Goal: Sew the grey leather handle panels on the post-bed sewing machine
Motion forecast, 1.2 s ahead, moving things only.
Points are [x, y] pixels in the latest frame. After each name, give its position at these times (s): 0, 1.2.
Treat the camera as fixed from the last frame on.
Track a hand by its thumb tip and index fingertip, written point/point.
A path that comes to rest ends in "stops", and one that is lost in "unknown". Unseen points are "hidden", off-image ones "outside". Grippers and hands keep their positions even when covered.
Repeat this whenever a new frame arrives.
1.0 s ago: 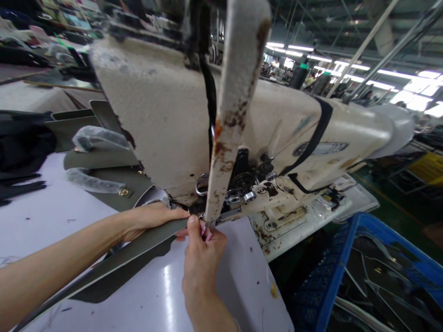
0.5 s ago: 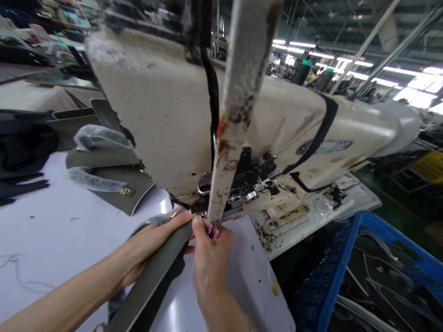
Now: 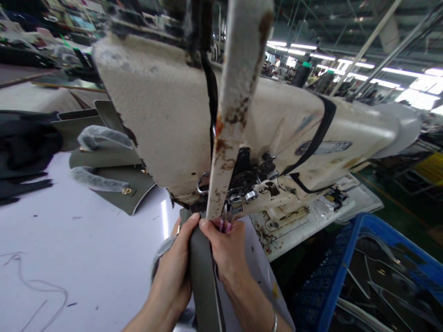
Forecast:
grey leather panel with wrapped handle: [202, 277] [210, 270]
pink thread snips: [225, 226] [265, 227]
right hand: [203, 222]/[205, 232] [249, 214]/[246, 230]

